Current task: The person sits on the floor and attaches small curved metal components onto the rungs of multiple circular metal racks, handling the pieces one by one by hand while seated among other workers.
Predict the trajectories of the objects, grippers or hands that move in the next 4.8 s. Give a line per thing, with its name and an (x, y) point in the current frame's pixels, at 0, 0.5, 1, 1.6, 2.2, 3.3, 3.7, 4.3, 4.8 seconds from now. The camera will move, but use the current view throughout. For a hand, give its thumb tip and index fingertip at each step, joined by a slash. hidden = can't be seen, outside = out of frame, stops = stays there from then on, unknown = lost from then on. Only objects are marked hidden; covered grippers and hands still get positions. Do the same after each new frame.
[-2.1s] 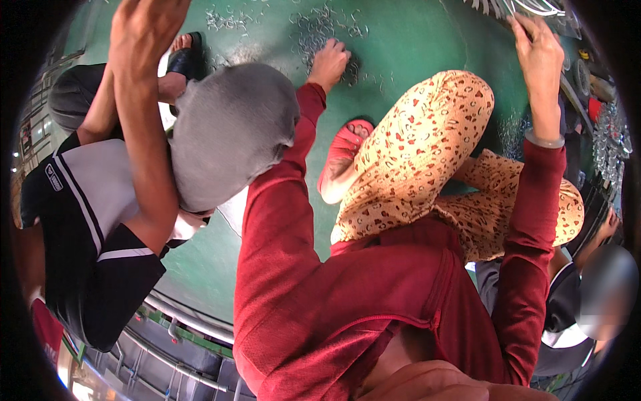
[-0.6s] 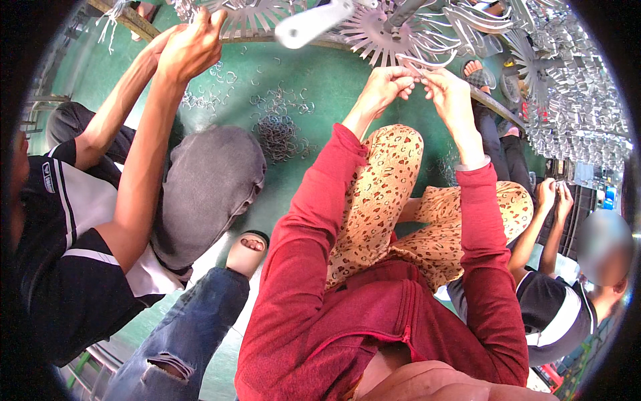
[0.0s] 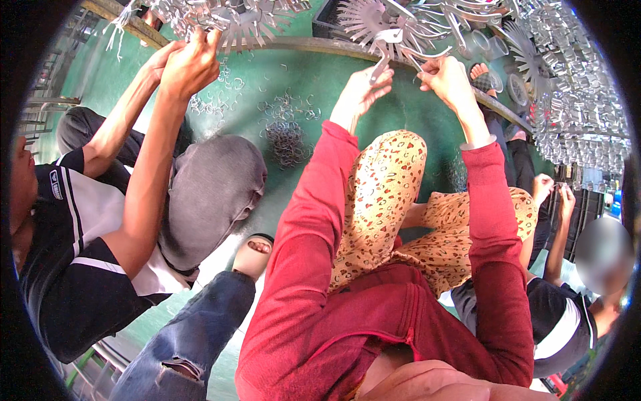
metal rack with spoked discs: (386, 20) (387, 10) (393, 3) (409, 9) (418, 17) (461, 9) outside outside (457, 6)
curved silver metal bracket: (421, 58) (410, 45) (418, 37) (427, 48) (427, 52) hidden hidden hidden hidden
left hand: (385, 74)/(388, 68) (375, 51)/(382, 53) (384, 54)/(389, 59) (399, 62)/(401, 63) (399, 63)/(403, 65) (393, 69)/(392, 66) (380, 68)/(380, 66) (370, 70)/(370, 66) (373, 72)/(375, 67)
right hand: (422, 74)/(423, 73) (408, 56)/(411, 52) (410, 60)/(414, 56) (418, 69)/(424, 64) (420, 70)/(425, 67) (431, 97)/(433, 86) (445, 101)/(447, 90) (500, 14)/(509, 6) (518, 45)/(515, 33)

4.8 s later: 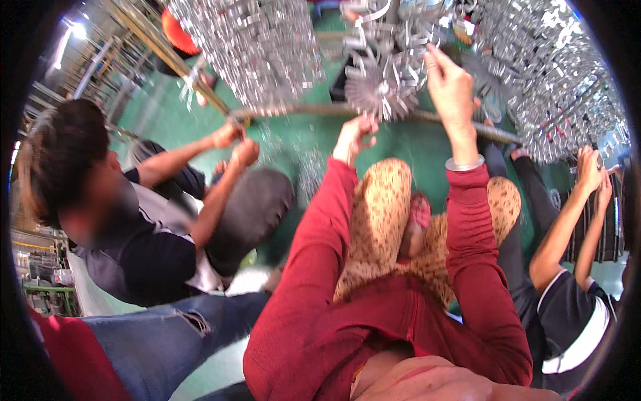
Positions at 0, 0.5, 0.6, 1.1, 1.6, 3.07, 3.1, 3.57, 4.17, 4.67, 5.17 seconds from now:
metal rack with spoked discs: (389, 52) (364, 62) (360, 56) outside outside (377, 55) (376, 54) (377, 44) (370, 35) stops
curved silver metal bracket: hidden hidden hidden hidden hidden hidden hidden hidden (339, 109) (362, 99) (351, 99)
left hand: (369, 121)/(371, 117) (368, 115)/(376, 124) (375, 116)/(382, 125) (336, 79)/(335, 76) unknown
right hand: (428, 58)/(430, 51) (413, 135)/(414, 127) (400, 131)/(408, 121) (387, 126)/(391, 118) (367, 125)/(365, 121) (348, 114)/(372, 99) (351, 110)/(371, 100) (362, 96)/(369, 100) (349, 101)/(350, 100) (347, 115)/(346, 116) (350, 109)/(346, 107)

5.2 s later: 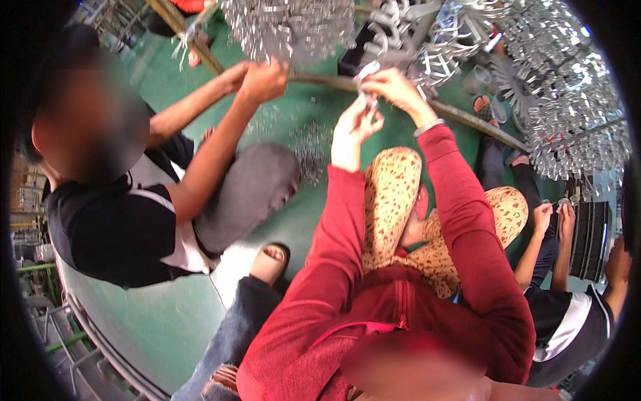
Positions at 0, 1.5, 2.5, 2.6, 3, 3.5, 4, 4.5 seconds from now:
metal rack with spoked discs: (415, 42) (432, 26) (411, 66) (410, 68) (411, 73) (409, 87) hidden hidden
curved silver metal bracket: (367, 78) (395, 83) hidden hidden hidden hidden hidden hidden
curved silver metal bracket: hidden hidden (437, 96) (438, 99) (437, 99) (433, 94) (419, 98) hidden
left hand: (363, 101)/(367, 95) (373, 78)/(377, 72) (396, 99)/(392, 90) (397, 101)/(395, 91) (399, 103)/(402, 95) (394, 102)/(399, 96) (321, 171)/(320, 169) (332, 175)/(330, 172)
right hand: (366, 88)/(360, 85) (398, 96)/(400, 95) (432, 107)/(436, 103) (437, 109)/(441, 104) (439, 110)/(441, 108) (430, 108)/(432, 103) (421, 104)/(423, 100) (424, 105)/(424, 102)

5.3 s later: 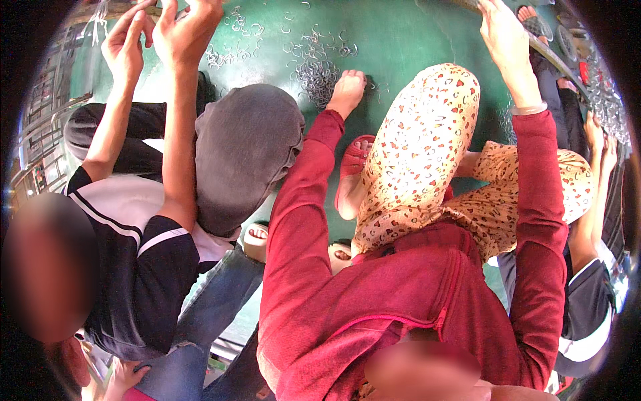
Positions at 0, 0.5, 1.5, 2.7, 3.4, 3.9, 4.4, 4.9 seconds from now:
curved silver metal bracket: hidden outside (478, 8) (480, 12) (480, 12) outside outside outside
small wire hook: hidden (387, 53) (466, 15) (482, 32) (480, 37) hidden hidden hidden
left hand: (362, 82)/(361, 80) (380, 60)/(383, 59) (462, 17)/(465, 14) (474, 32)/(480, 35) (474, 42)/(479, 41) outside outside outside
right hand: (488, 11)/(484, 4) (483, 10)/(481, 1) (485, 21)/(482, 17) (495, 35)/(491, 24) (479, 35)/(488, 40) (461, 2)/(463, 4) (458, 1)/outside (457, 8)/(463, 2)

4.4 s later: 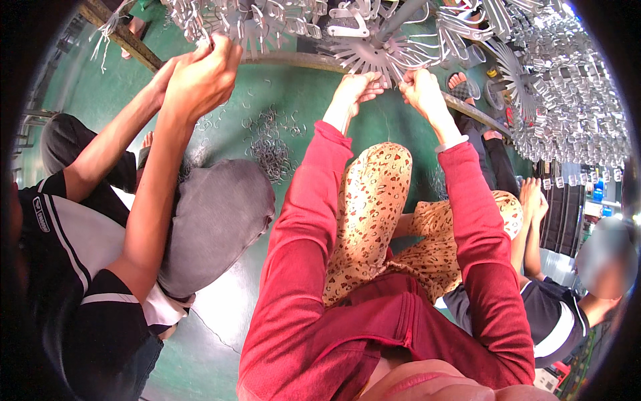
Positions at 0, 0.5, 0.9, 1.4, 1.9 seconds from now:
metal rack with spoked discs: (389, 34) (393, 35) (392, 36) (423, 35) (432, 13)
left hand: (376, 74)/(381, 78) (377, 79)/(382, 81) (378, 79)/(383, 82) (382, 81)/(384, 83) (365, 76)/(365, 78)
right hand: (400, 85)/(405, 81) (398, 91)/(404, 85) (401, 89)/(406, 84) (403, 93)/(406, 85) (422, 106)/(419, 95)

